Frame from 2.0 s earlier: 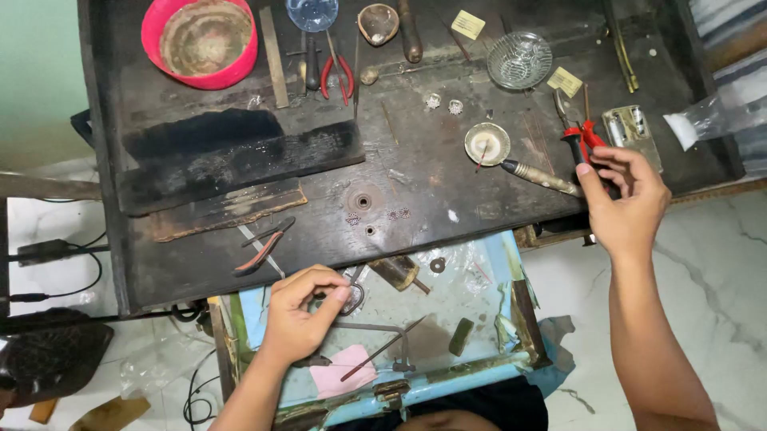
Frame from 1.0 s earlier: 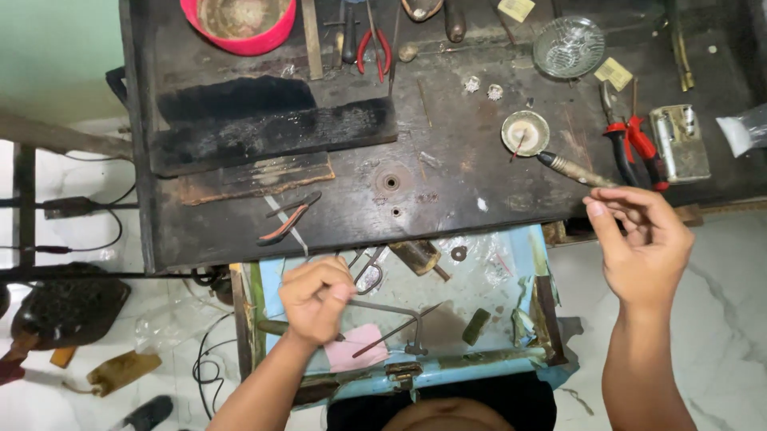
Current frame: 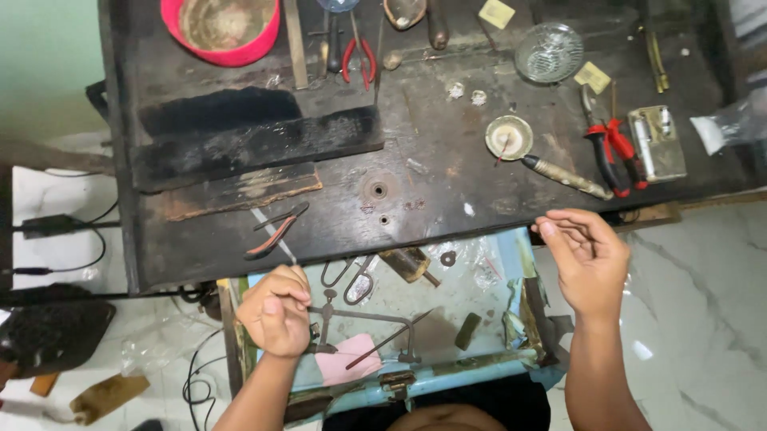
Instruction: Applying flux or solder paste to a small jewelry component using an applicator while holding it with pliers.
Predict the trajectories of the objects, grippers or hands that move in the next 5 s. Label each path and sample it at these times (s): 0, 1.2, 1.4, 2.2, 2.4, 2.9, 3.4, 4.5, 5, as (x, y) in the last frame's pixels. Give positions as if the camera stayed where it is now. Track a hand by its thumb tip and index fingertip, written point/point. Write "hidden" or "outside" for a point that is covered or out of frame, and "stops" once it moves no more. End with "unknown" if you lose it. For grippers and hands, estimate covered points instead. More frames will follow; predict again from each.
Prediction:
red-and-black handled pliers: (605, 136) (635, 162) (511, 247) (447, 243) (448, 243) (448, 234) (450, 231) (447, 236) (444, 239)
left hand: (272, 300)/(307, 299) (409, 300)/(405, 303) (457, 333)/(451, 267) (445, 274)/(455, 217) (441, 267)/(458, 215) (436, 263)/(460, 218) (429, 262)/(463, 213) (431, 263)/(459, 224) (434, 275)/(457, 225)
right hand: (546, 225)/(552, 216) (622, 172)/(672, 134) (502, 262)/(525, 208) (487, 252)/(496, 221) (473, 256)/(488, 214) (462, 265)/(476, 222) (462, 272)/(485, 220) (447, 269)/(457, 235) (436, 272)/(448, 246)

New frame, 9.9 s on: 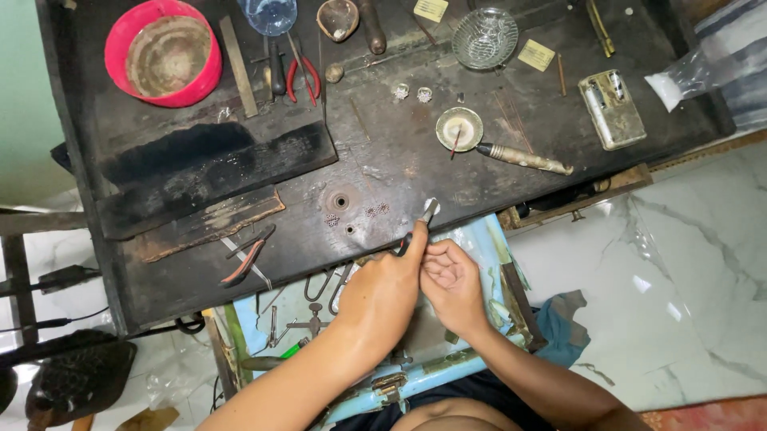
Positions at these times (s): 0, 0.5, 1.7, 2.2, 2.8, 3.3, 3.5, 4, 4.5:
left hand: (399, 269)/(420, 230) (391, 269)/(421, 227) (394, 278)/(418, 229) (399, 296)/(401, 235) (397, 284)/(402, 240) (394, 279)/(403, 248) (403, 279)/(401, 238) (401, 277)/(404, 244) (407, 275)/(405, 239)
right hand: (414, 269)/(425, 255) (412, 271)/(423, 254) (416, 273)/(421, 253) (413, 293)/(407, 250) (419, 271)/(413, 252) (423, 265)/(417, 254) stops

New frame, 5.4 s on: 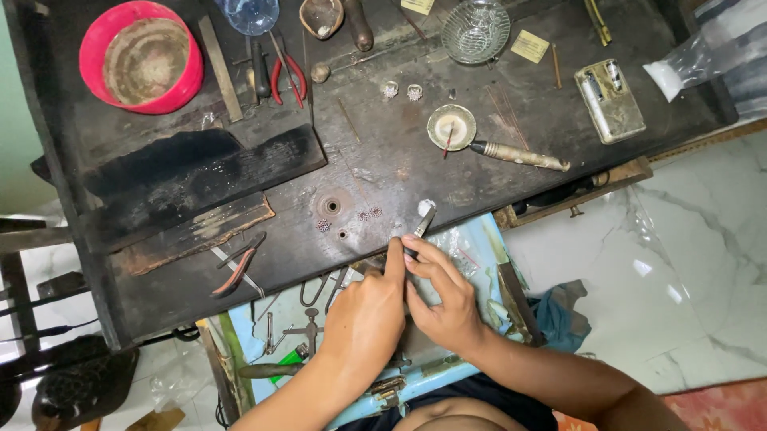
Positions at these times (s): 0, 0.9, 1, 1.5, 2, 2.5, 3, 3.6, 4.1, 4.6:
left hand: (385, 287)/(393, 240) (389, 291)/(393, 245) (390, 289)/(393, 243) (387, 287)/(389, 241) (389, 288)/(392, 239) (392, 287)/(391, 237) (393, 291)/(394, 239) (384, 305)/(392, 240) (382, 307)/(392, 239) (386, 292)/(414, 234)
right hand: (410, 277)/(407, 266) (410, 279)/(404, 267) (410, 278)/(404, 265) (408, 277)/(400, 265) (410, 277)/(404, 266) (409, 276)/(403, 264) (411, 278)/(406, 258) (422, 265)/(432, 272) stops

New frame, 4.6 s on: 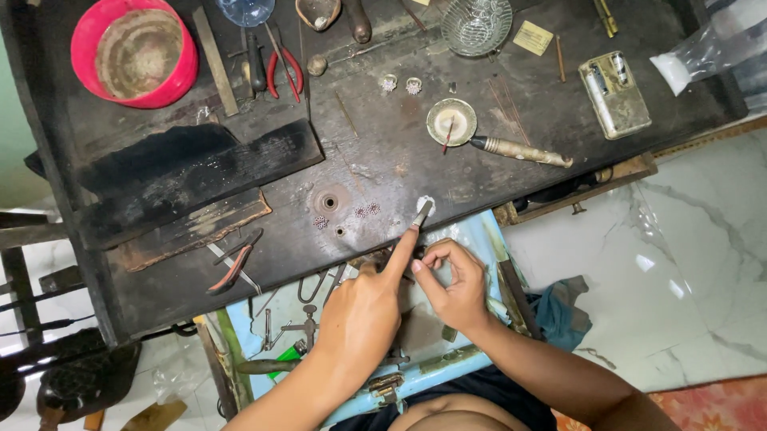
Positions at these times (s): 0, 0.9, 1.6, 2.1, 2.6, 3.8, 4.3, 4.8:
right hand: (419, 262)/(428, 267) (420, 262)/(428, 266) (418, 272)/(417, 249) (415, 275)/(413, 249) (417, 276)/(414, 251) (415, 280)/(410, 255) stops

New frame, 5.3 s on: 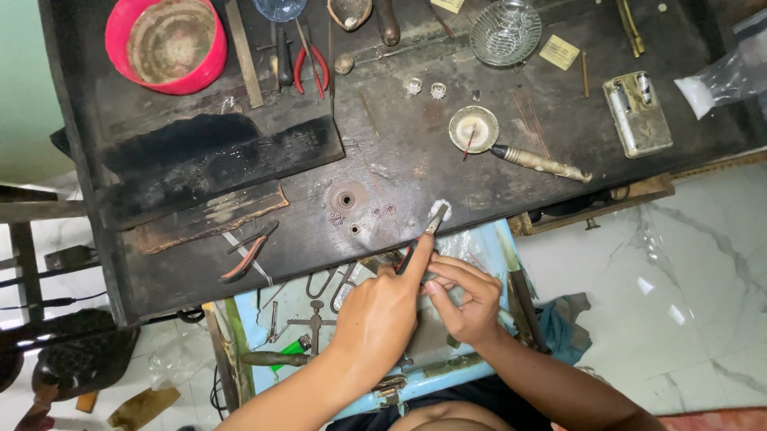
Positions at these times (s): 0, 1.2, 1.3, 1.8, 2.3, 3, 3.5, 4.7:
right hand: (433, 282)/(430, 265) (431, 281)/(425, 271) (432, 282)/(427, 270) (435, 279)/(428, 272) (438, 275)/(431, 274) (442, 273)/(433, 283) (444, 271)/(436, 281) (438, 276)/(431, 270)

